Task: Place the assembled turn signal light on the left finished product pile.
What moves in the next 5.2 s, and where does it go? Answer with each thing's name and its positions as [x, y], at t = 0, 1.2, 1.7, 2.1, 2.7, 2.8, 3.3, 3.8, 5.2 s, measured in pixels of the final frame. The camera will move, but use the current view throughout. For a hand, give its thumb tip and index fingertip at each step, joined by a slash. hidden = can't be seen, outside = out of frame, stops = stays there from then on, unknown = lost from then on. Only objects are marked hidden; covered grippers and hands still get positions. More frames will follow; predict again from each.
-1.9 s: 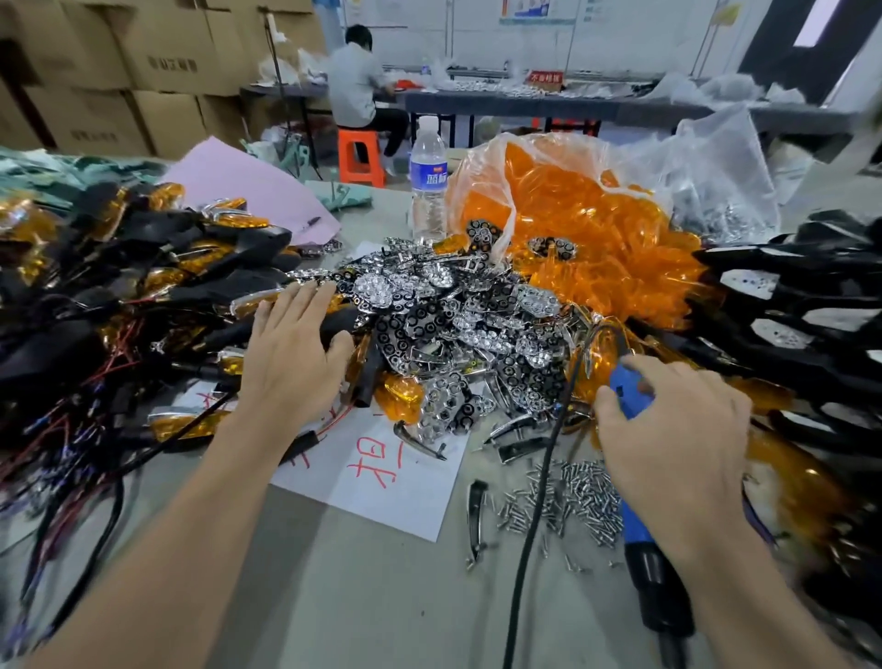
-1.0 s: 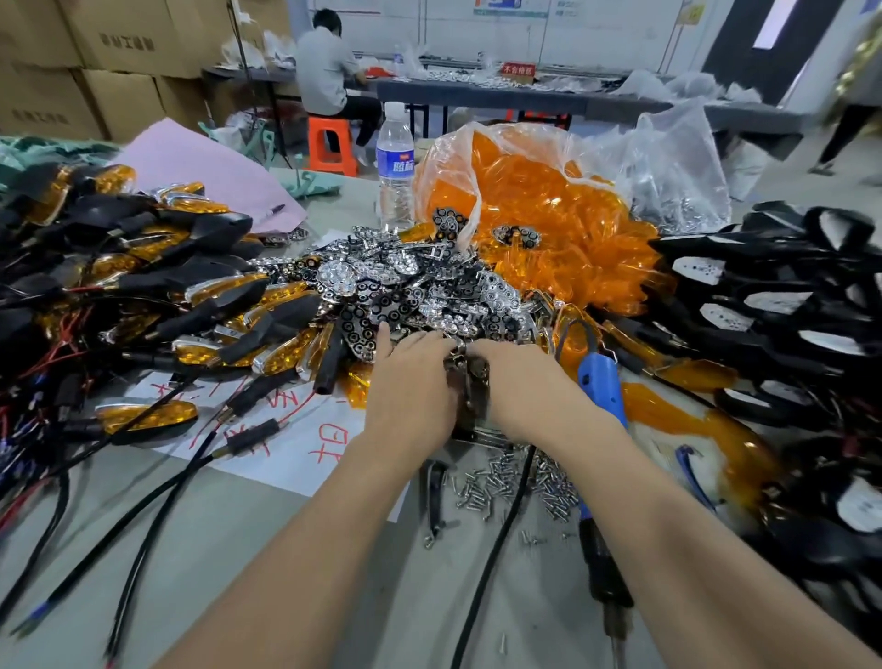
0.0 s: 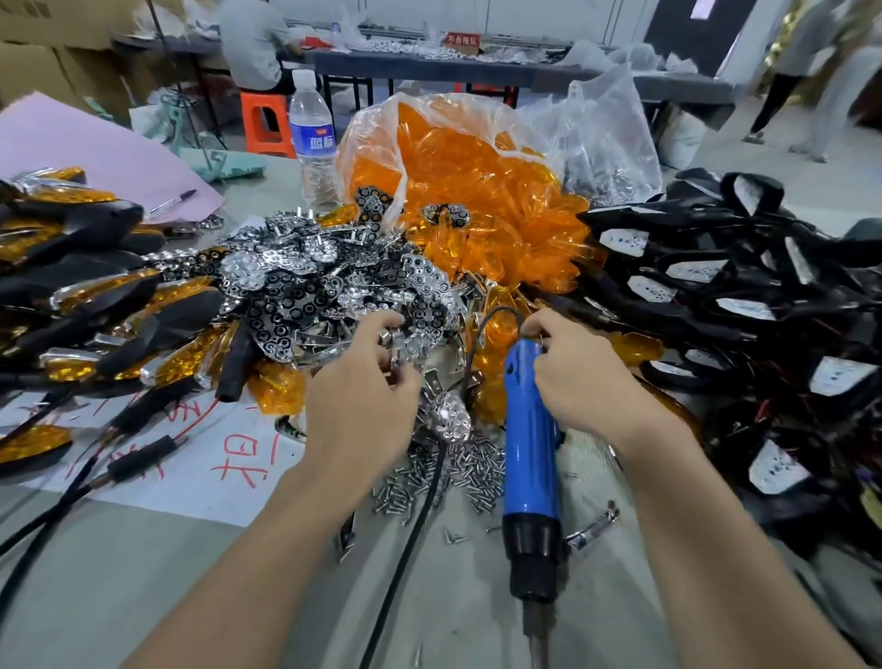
amber lampshade: hidden [414, 376] [416, 357] [427, 352] [453, 365] [460, 368] [443, 369] [433, 369] [465, 377]
chrome trim strip: hidden hidden [470, 394] [493, 361] [481, 379] [497, 383] [481, 346] [457, 354] hidden
left hand: [406, 361]/[409, 325] [415, 375]/[404, 324] [412, 361]/[415, 354] [410, 353]/[413, 336] [475, 414]/[433, 388] [473, 397]/[453, 395] [450, 385]/[451, 355] [446, 376]/[442, 344] [447, 395]/[468, 368]
right hand: [555, 359]/[518, 331] [493, 402]/[461, 384] [491, 400]/[460, 398] [511, 365]/[496, 336] [467, 407]/[454, 346] [468, 398]/[459, 354] [490, 357]/[478, 343] [474, 374]/[466, 338] [517, 373]/[508, 341]

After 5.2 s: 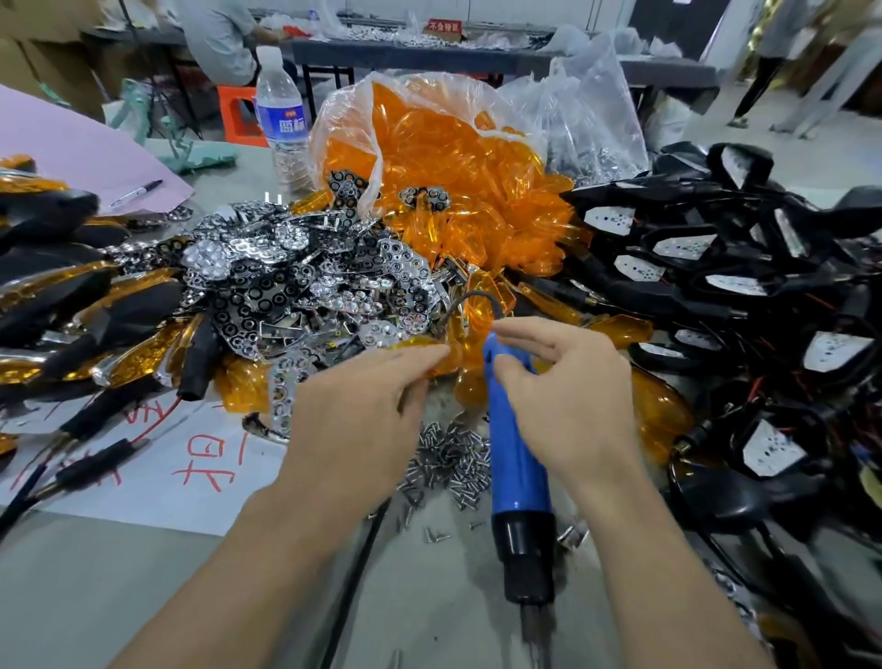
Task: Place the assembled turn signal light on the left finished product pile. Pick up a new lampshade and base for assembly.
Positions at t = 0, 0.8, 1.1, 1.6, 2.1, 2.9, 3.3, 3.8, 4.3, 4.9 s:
amber lampshade: [438, 359] [425, 412] stops
black lamp base with cable: hidden [568, 338] [465, 340] [410, 320] [352, 318] [359, 320] [361, 342] [361, 330] [310, 332] [318, 331]
left hand: [426, 380]/[448, 351] [455, 381]/[465, 328] [451, 368]/[474, 313] [386, 323]/[395, 286] [336, 302]/[353, 265] [368, 310]/[384, 287] [367, 311]/[388, 313] [370, 319]/[387, 302] [308, 325]/[324, 306] [315, 322]/[335, 305]
right hand: [502, 356]/[491, 321] [598, 364]/[551, 344] [488, 359]/[458, 280] [428, 344]/[449, 260] [375, 322]/[440, 371] [374, 311]/[364, 306] [368, 318]/[355, 322] [358, 298]/[340, 300] [390, 273]/[358, 242] [399, 309]/[392, 298]

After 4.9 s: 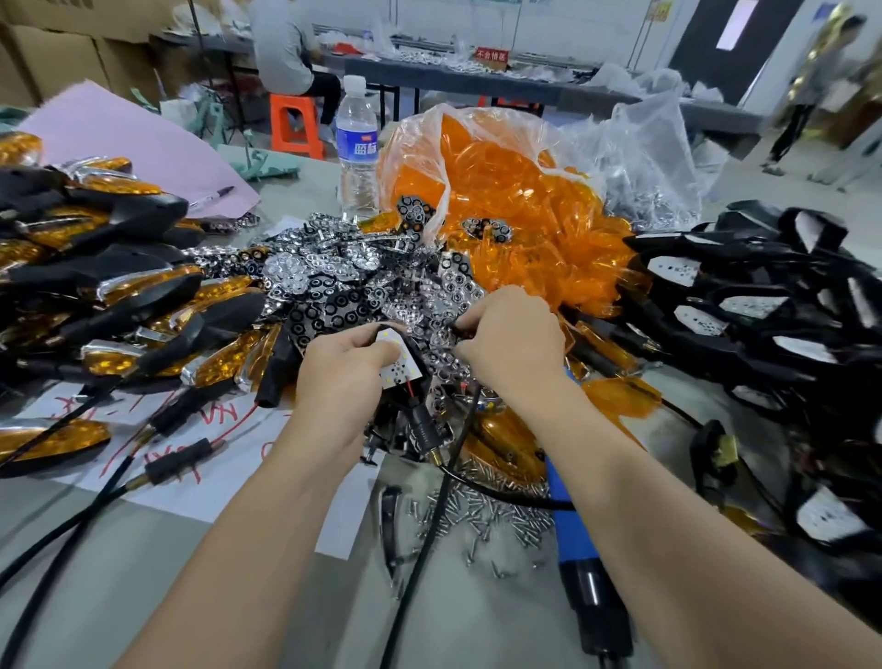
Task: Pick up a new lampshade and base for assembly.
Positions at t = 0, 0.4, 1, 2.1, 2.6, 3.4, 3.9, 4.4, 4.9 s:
black lamp base with cable: [395, 359] [414, 359] [431, 388] [445, 403] [445, 399] [448, 382] [452, 393] [454, 393] [454, 374]
chrome perforated reflector: [462, 314] [472, 333] [451, 364] [454, 392] [446, 384] [455, 366] [445, 379] [443, 377] [461, 356]
left hand: [391, 349]/[416, 336] [410, 346]/[435, 335] [443, 343]/[457, 337] [448, 344]/[475, 348] [439, 370]/[461, 343] [440, 366]/[459, 319] [441, 367]/[455, 338] [435, 358]/[450, 337] [451, 382]/[462, 314]
right hand: [466, 342]/[460, 331] [487, 324]/[478, 319] [463, 354]/[462, 335] [469, 379]/[470, 397] [452, 387]/[459, 371] [429, 402]/[462, 345] [440, 385]/[442, 365] [455, 400]/[446, 359] [454, 391]/[460, 337]

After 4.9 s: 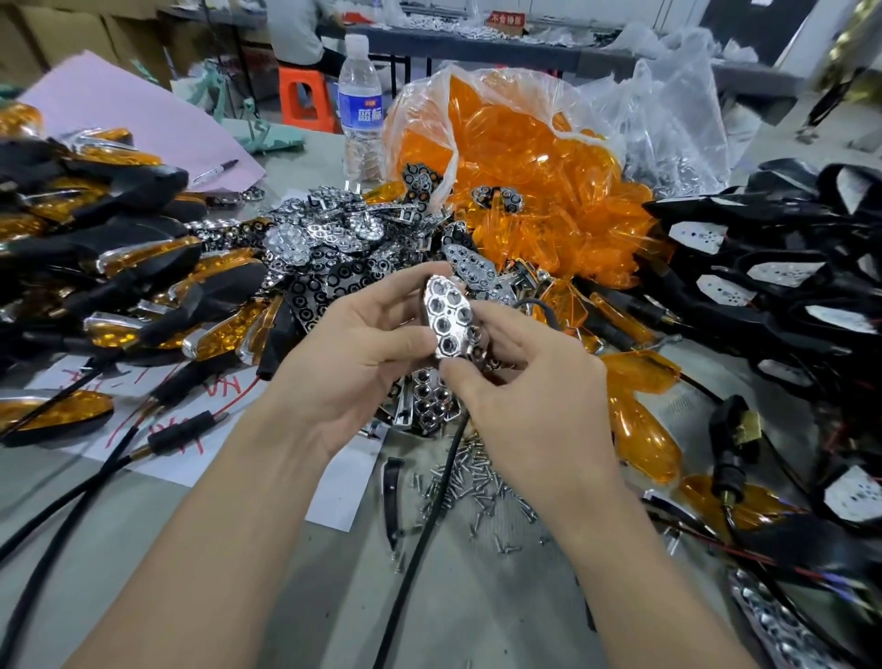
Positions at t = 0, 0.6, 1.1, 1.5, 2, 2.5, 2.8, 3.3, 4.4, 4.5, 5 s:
black lamp base with cable: [444, 338] [429, 346] [424, 350] [427, 362] [435, 374] [433, 375] [447, 371] [444, 367] [454, 326] [430, 311] [395, 319]
chrome perforated reflector: [451, 319] [449, 335] [496, 306] [442, 349] [436, 363] [427, 366] [444, 362] [438, 358] [453, 310] [430, 302] [390, 308]
left hand: [441, 346]/[453, 276] [423, 334]/[450, 294] [425, 337]/[446, 318] [427, 325]/[443, 313] [442, 333]/[459, 317] [413, 308]/[454, 319] [438, 346]/[461, 320] [448, 346]/[457, 315] [448, 314]/[457, 335] [424, 302]/[439, 313] [387, 306]/[400, 309]
right hand: [443, 355]/[448, 298] [461, 342]/[463, 340] [515, 317]/[494, 313] [456, 354]/[462, 351] [457, 349]/[462, 364] [449, 362]/[455, 343] [463, 357]/[453, 340] [447, 380]/[459, 340] [439, 350]/[434, 341] [474, 326]/[451, 347] [494, 431]/[498, 391]

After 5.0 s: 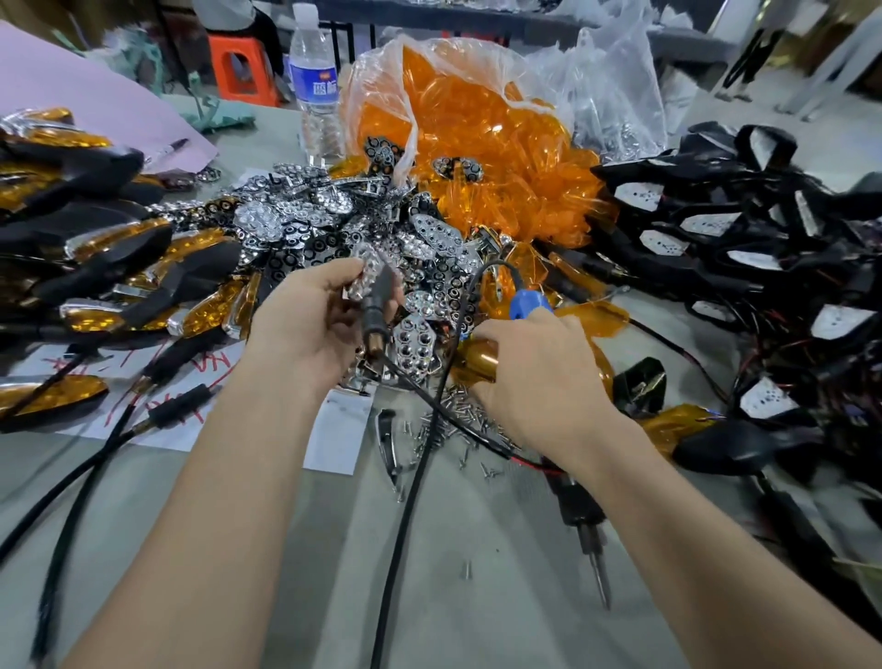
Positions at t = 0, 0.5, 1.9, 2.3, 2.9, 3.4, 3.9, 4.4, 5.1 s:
amber lampshade: [478, 361] [503, 315] [444, 289] [453, 287] [447, 297] [454, 292] [452, 306] [436, 288] [457, 308]
chrome trim strip: hidden [470, 331] [461, 294] [471, 290] [463, 312] [470, 296] [466, 310] [442, 324] [449, 324]
black lamp base with cable: [375, 283] [424, 312] [431, 300] [441, 297] [436, 307] [442, 301] [437, 310] [458, 286] [484, 308]
chrome perforated reflector: [369, 273] [424, 305] hidden hidden hidden hidden hidden hidden hidden
left hand: [367, 271]/[378, 274] [431, 301]/[427, 277] [440, 296]/[440, 270] [433, 295]/[442, 268] [448, 280]/[444, 266] [442, 281]/[449, 253] [457, 301]/[454, 269] [439, 292]/[450, 246] [461, 291]/[460, 275]
right hand: [472, 377]/[472, 343] [471, 308]/[496, 341] [435, 313]/[437, 261] [445, 314]/[447, 263] [431, 325]/[434, 279] [433, 338]/[441, 261] [430, 352]/[434, 281] [441, 313]/[436, 267] [438, 331]/[445, 298]

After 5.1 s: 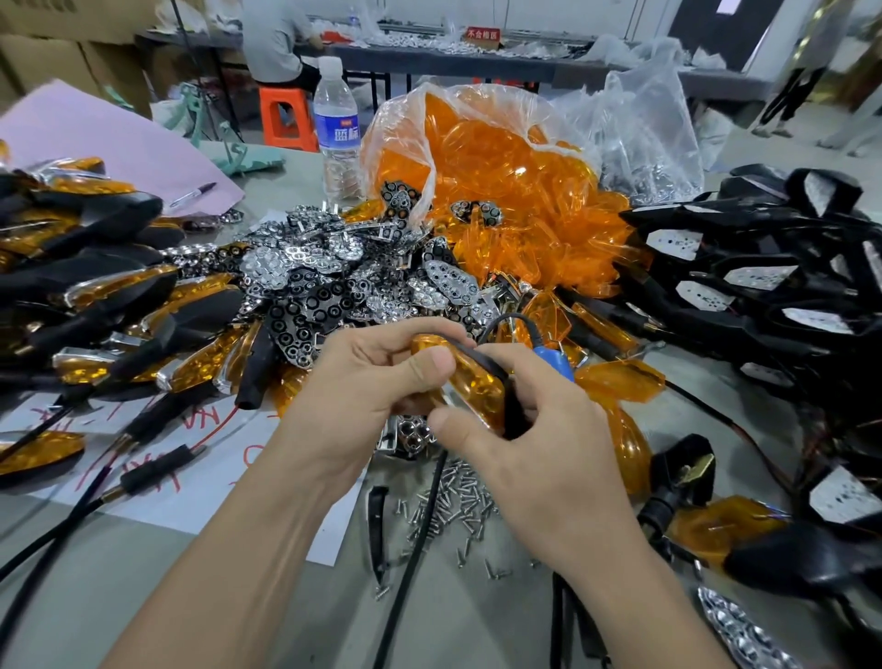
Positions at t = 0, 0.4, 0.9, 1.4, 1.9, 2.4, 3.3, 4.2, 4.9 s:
amber lampshade: [464, 382] [475, 376] [463, 385] [461, 391] [466, 397] [472, 396] [503, 355] [512, 358] [524, 358]
chrome trim strip: [455, 400] [479, 391] [467, 404] [466, 405] [481, 417] [483, 407] [521, 362] [523, 381] [535, 379]
black lamp base with cable: [496, 383] [491, 382] [488, 379] [491, 382] [481, 397] [487, 410] [473, 372] [477, 373] [487, 373]
left hand: [468, 365]/[470, 342] [453, 365]/[476, 338] [458, 367]/[472, 326] [441, 331]/[470, 346] [451, 353]/[480, 347] [452, 344]/[473, 338] [534, 393]/[513, 306] [516, 419]/[528, 304] [538, 393]/[527, 300]
right hand: [441, 409]/[452, 368] [447, 409]/[448, 381] [478, 375]/[462, 341] [478, 372]/[455, 349] [472, 371]/[460, 373] [460, 380]/[441, 372] [522, 340]/[465, 358] [530, 340]/[484, 328] [546, 344]/[507, 324]

